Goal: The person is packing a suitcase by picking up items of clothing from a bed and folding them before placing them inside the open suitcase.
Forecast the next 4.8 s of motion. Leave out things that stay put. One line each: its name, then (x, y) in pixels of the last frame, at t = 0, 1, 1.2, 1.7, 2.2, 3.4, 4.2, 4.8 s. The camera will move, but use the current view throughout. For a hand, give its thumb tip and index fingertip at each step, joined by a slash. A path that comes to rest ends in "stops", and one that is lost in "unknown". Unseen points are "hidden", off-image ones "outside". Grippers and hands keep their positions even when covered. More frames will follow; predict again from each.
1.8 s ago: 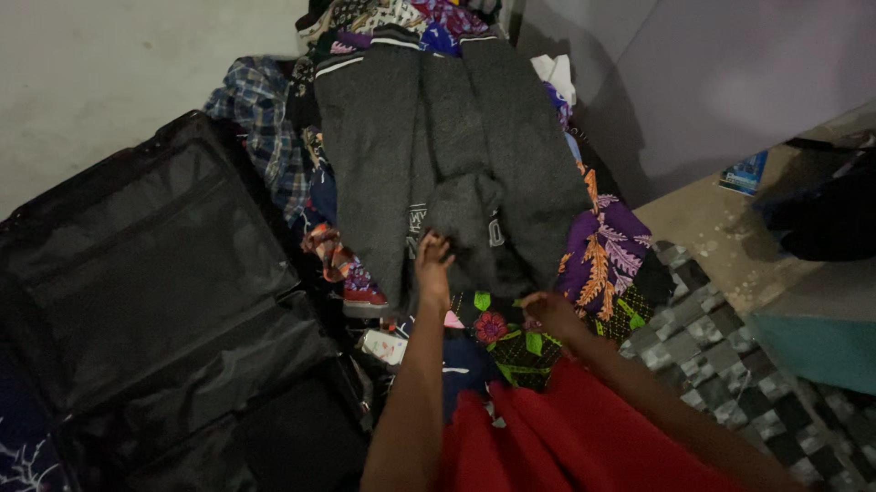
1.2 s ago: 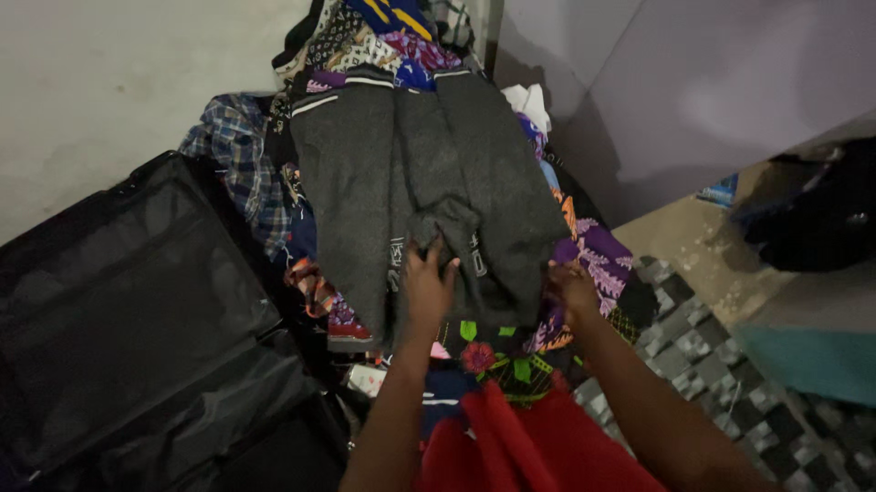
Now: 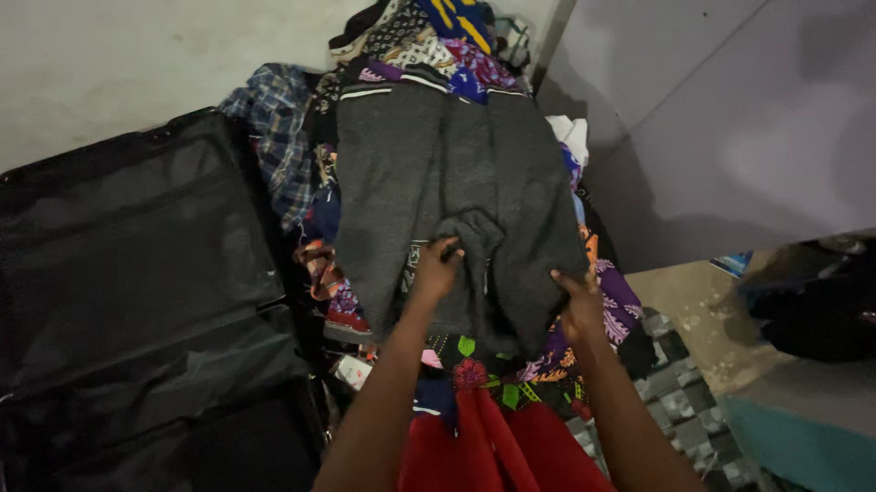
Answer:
dark grey hooded sweater with striped cuffs: (458, 212) (420, 203) (424, 201) (411, 197) (396, 225) (317, 325) (287, 307) (340, 280)
left hand: (462, 253)/(454, 237) (341, 271)/(338, 266) (347, 272)/(353, 283) (345, 262)/(338, 257) (372, 273)/(352, 261) (278, 309)/(307, 254) (292, 252)/(346, 213) (354, 309)/(420, 273)
right hand: (555, 273)/(566, 259) (406, 258)/(405, 238) (410, 260)/(413, 241) (410, 256)/(413, 236) (394, 275)/(396, 251) (413, 315)/(433, 269) (383, 368)/(450, 285) (521, 223)/(526, 187)

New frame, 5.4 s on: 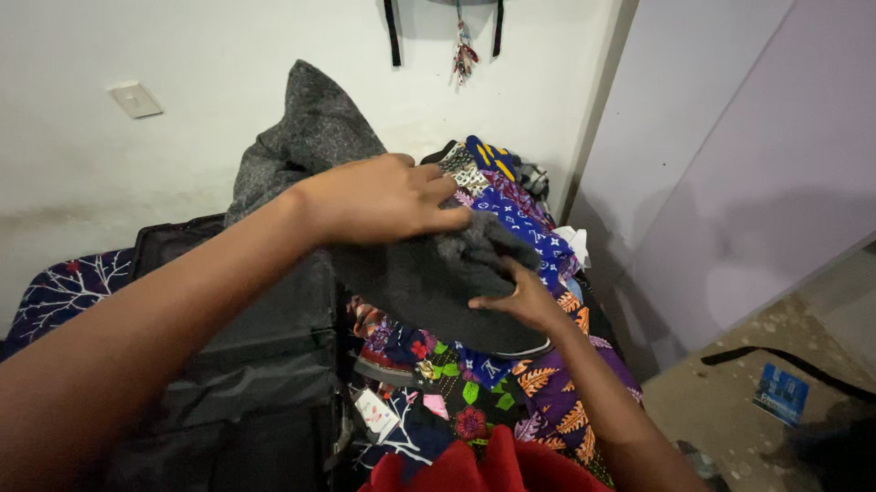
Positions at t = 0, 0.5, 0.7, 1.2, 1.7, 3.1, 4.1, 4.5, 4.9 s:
dark grey hooded sweater with striped cuffs: (411, 260) (432, 268) (434, 282) (446, 304) (509, 359) (522, 307) (484, 338) (444, 345) (429, 373)
left hand: (426, 218)/(465, 214) (384, 227)/(428, 224) (367, 212)/(415, 211) (394, 178)/(425, 163) (413, 379)/(417, 366) (457, 326)/(506, 323) (406, 341)/(432, 345) (384, 349)/(377, 337) (358, 392)/(349, 366)
right hand: (471, 306)/(492, 256) (496, 299)/(506, 270) (500, 316)/(508, 273) (509, 328)/(504, 290) (522, 317)/(523, 284) (547, 311)/(512, 313) (567, 273)/(534, 294) (498, 315)/(489, 274) (459, 339)/(460, 341)

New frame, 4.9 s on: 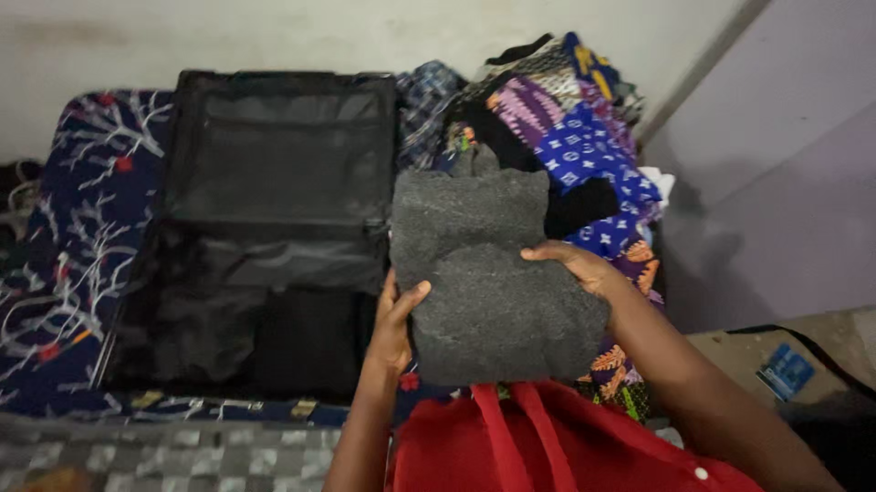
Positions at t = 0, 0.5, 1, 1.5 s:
dark grey hooded sweater with striped cuffs: (490, 280) (425, 308) (336, 320) (318, 338)
left hand: (424, 285)/(408, 256) (375, 323)/(329, 297) (290, 322)/(304, 321) (293, 319)/(283, 305)
right hand: (528, 253)/(518, 254) (459, 279)/(484, 268) (347, 301)/(368, 268) (331, 352)/(343, 341)

